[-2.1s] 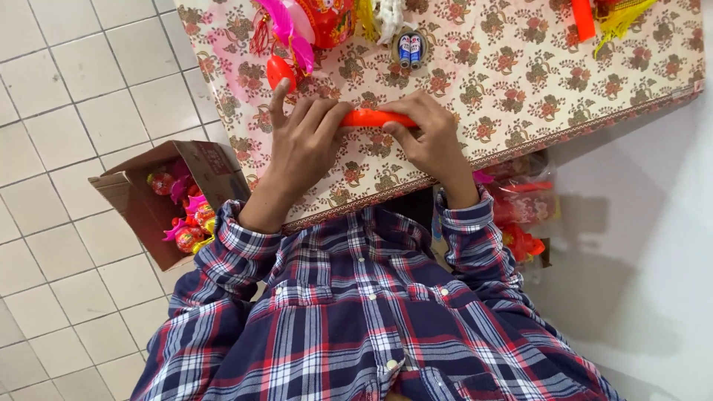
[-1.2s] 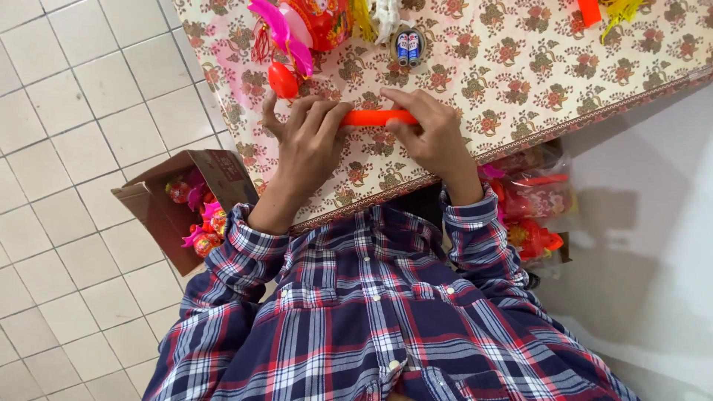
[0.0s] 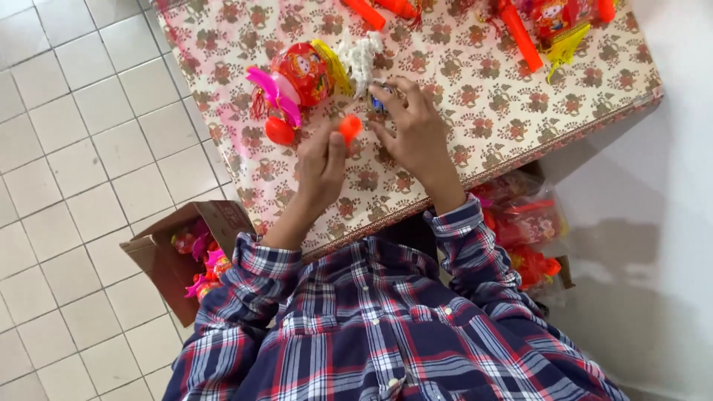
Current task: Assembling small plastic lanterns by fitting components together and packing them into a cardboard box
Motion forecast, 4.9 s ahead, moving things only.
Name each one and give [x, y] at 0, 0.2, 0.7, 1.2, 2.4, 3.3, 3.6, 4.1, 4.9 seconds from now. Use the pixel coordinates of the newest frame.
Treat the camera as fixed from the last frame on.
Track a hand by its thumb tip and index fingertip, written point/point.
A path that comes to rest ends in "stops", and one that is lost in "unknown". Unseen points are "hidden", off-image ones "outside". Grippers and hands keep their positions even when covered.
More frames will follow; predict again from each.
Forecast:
orange handle tube: [345, 133] [349, 136] [344, 133] [349, 142] [348, 147] [354, 148] [383, 144] [388, 154] [381, 159]
orange handle cap with cord: hidden hidden [331, 165] [331, 165] [331, 165] [331, 165] [331, 165] [328, 160] [356, 160]
blue and white battery: [377, 102] [379, 96] [373, 130] [359, 144] hidden hidden hidden hidden hidden
blue and white battery: [387, 94] [388, 89] [374, 150] hidden [371, 148] [352, 137] [378, 127] [365, 147] hidden
left hand: [338, 131]/[354, 124] [353, 136]/[357, 135] [356, 139]/[353, 119] [360, 149]/[357, 129] [361, 153]/[356, 132] [359, 152]/[356, 133] [362, 171]/[352, 133] [344, 166]/[333, 150] [363, 167]/[360, 151]
right hand: [371, 117]/[376, 84] [381, 112]/[380, 94] [388, 137]/[385, 118] [366, 151]/[360, 131] [365, 161]/[386, 161] [357, 167]/[371, 121] [373, 156]/[380, 133] [379, 161]/[377, 147] [378, 165]/[375, 152]

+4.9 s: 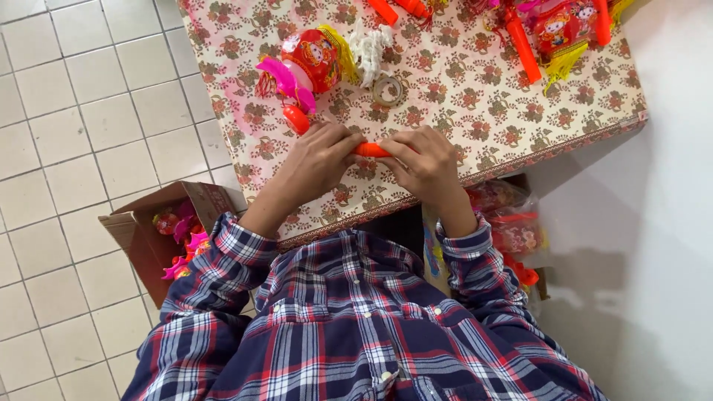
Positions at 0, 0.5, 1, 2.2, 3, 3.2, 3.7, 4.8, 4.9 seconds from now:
red lantern with pink roof and yellow tassels: [309, 62] [309, 62] [309, 62] [309, 62] [309, 62] [307, 66] [312, 83] [327, 123] [328, 123]
orange handle tube: [382, 150] [393, 152] [383, 142] [379, 140] [379, 146] [387, 161] [417, 169] [397, 133] [394, 133]
orange handle cap with cord: [358, 148] [365, 147] [351, 139] [349, 139] [353, 142] [364, 155] [393, 156] [396, 103] [391, 104]
left hand: [364, 157]/[362, 141] [373, 155]/[367, 137] [355, 145]/[352, 129] [355, 145]/[349, 129] [358, 149]/[352, 136] [364, 158]/[363, 148] [275, 90]/[333, 48] [289, 111]/[335, 107] [291, 117]/[329, 119]
right hand: [378, 155]/[378, 141] [381, 160]/[383, 142] [374, 151]/[376, 131] [403, 124]/[395, 147] [375, 157]/[378, 137] [384, 165]/[379, 155] [422, 170]/[408, 170] [415, 123]/[381, 127] [409, 125]/[379, 131]

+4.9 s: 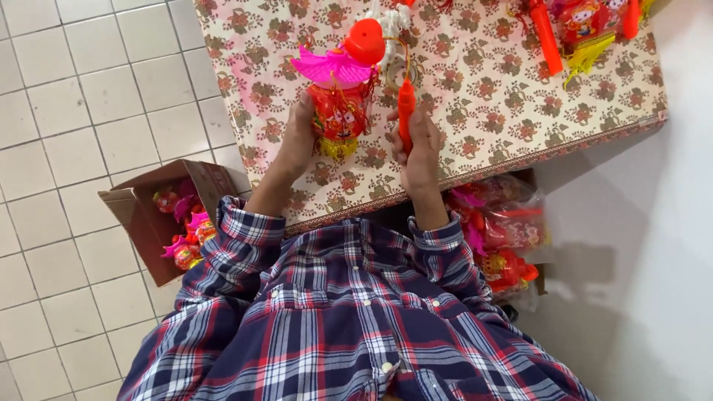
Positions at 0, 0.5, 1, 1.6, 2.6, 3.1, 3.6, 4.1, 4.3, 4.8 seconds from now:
red lantern with pink roof and yellow tassels: [338, 106] [343, 106] [287, 65] [276, 42] [268, 34] stops
orange handle tube: [407, 120] [401, 120] [421, 110] [405, 126] [397, 135] [402, 137] [399, 141] [418, 135] [425, 128] [413, 118]
orange handle cap with cord: [407, 89] [398, 90] [407, 88] [380, 109] [374, 132] [379, 131] [378, 132] [384, 116] [386, 104] [384, 106]
blue and white battery: hidden hidden hidden hidden hidden hidden hidden [394, 124] [417, 113] [425, 115]
left hand: [300, 98]/[338, 102] [308, 101]/[339, 103] [307, 100]/[263, 37] [311, 86]/[296, 52] [379, 128]/[375, 119] [382, 138]/[378, 122] [382, 137]/[378, 120] [396, 124]/[381, 109] [397, 110]/[394, 94] [405, 123]/[420, 98]
right hand: [424, 112]/[391, 117] [413, 120]/[387, 121] [421, 112]/[408, 109] [406, 128]/[397, 117] [385, 142]/[389, 127] [387, 145]/[394, 129] [386, 147]/[394, 129] [405, 139]/[418, 124] [409, 131]/[423, 117] [413, 120]/[426, 104]

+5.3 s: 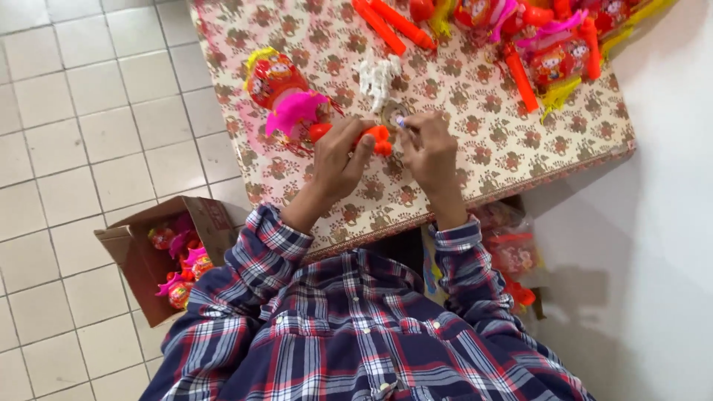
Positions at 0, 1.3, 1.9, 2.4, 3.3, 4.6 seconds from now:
orange handle tube: [373, 135] [373, 98] [347, 101] [342, 153] [326, 173] [334, 172]
orange handle cap with cord: [382, 148] [382, 148] [382, 148] [380, 143] [334, 153] [353, 146]
left hand: [371, 136]/[378, 128] [381, 104]/[375, 88] [350, 107]/[358, 85] [339, 158]/[357, 136] [322, 175]/[342, 172] [348, 182]/[336, 161]
right hand: [399, 126]/[407, 121] [404, 124]/[411, 107] [401, 122]/[401, 104] [373, 143]/[379, 137] [333, 159]/[326, 144] [348, 157]/[344, 148]

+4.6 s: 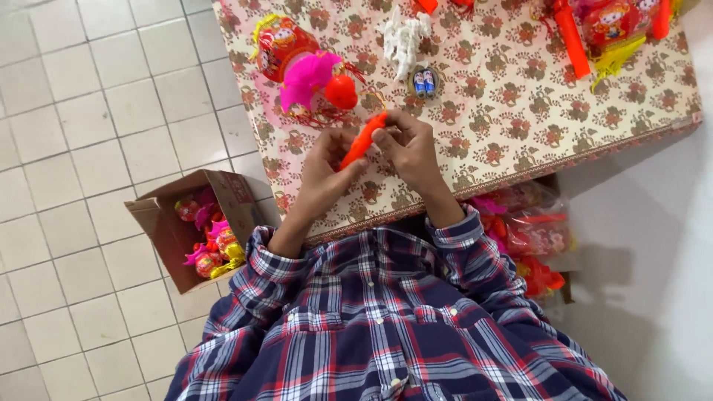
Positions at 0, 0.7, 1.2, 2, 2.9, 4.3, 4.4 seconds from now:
red lantern with pink roof and yellow tassels: [290, 55] [290, 55] [290, 55] [290, 55] [386, 139] [383, 114] [377, 115]
orange handle tube: [355, 149] [358, 155] [357, 153] [347, 163] [290, 123] [344, 103] [342, 102]
orange handle cap with cord: [377, 121] [375, 132] [372, 132] [363, 151] [284, 93] [346, 70] [343, 68]
left hand: [370, 161]/[357, 138] [354, 146]/[369, 169] [355, 153]/[367, 149] [352, 160]/[349, 154] [294, 127]/[289, 90] [380, 129]/[338, 61] [371, 130]/[338, 61]
right hand: [370, 134]/[367, 124] [369, 143]/[367, 132] [364, 146]/[363, 136] [345, 159]/[361, 154] [366, 175]/[385, 121] [389, 134]/[395, 101] [382, 141]/[399, 94]

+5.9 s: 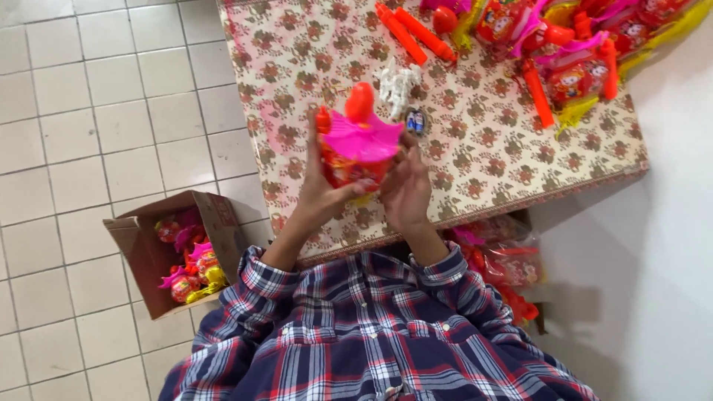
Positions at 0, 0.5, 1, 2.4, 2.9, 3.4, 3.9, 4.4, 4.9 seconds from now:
red lantern with pink roof and yellow tassels: [358, 159] [402, 193] [318, 176] [351, 73] [352, 74] [340, 67] [360, 74] [365, 71] [367, 77]
orange handle tube: [325, 145] [346, 194] [289, 198] [322, 101] [330, 101] [317, 99] [340, 104] stops
orange handle cap with cord: [323, 118] [349, 160] [256, 173] [282, 74] [303, 64] [280, 65] [306, 75] stops
crumpled white cloth: [398, 86] [398, 86] [398, 86] [422, 63] [399, 83] [373, 80] [396, 63] [403, 71] [409, 76]
left hand: [369, 188]/[314, 109] [351, 185]/[352, 161] [334, 188]/[325, 163] [348, 89]/[339, 62] [346, 89]/[340, 81] [332, 80]/[348, 75] [354, 89]/[363, 79] [355, 93]/[355, 71] [353, 91]/[367, 73]
right hand: [416, 150]/[401, 130] [428, 192]/[431, 165] [355, 175]/[356, 133] [415, 77]/[433, 62] [407, 85]/[404, 71] [376, 86]/[381, 69] [397, 80]/[386, 58] [406, 70]/[398, 50] [413, 79]/[411, 56]

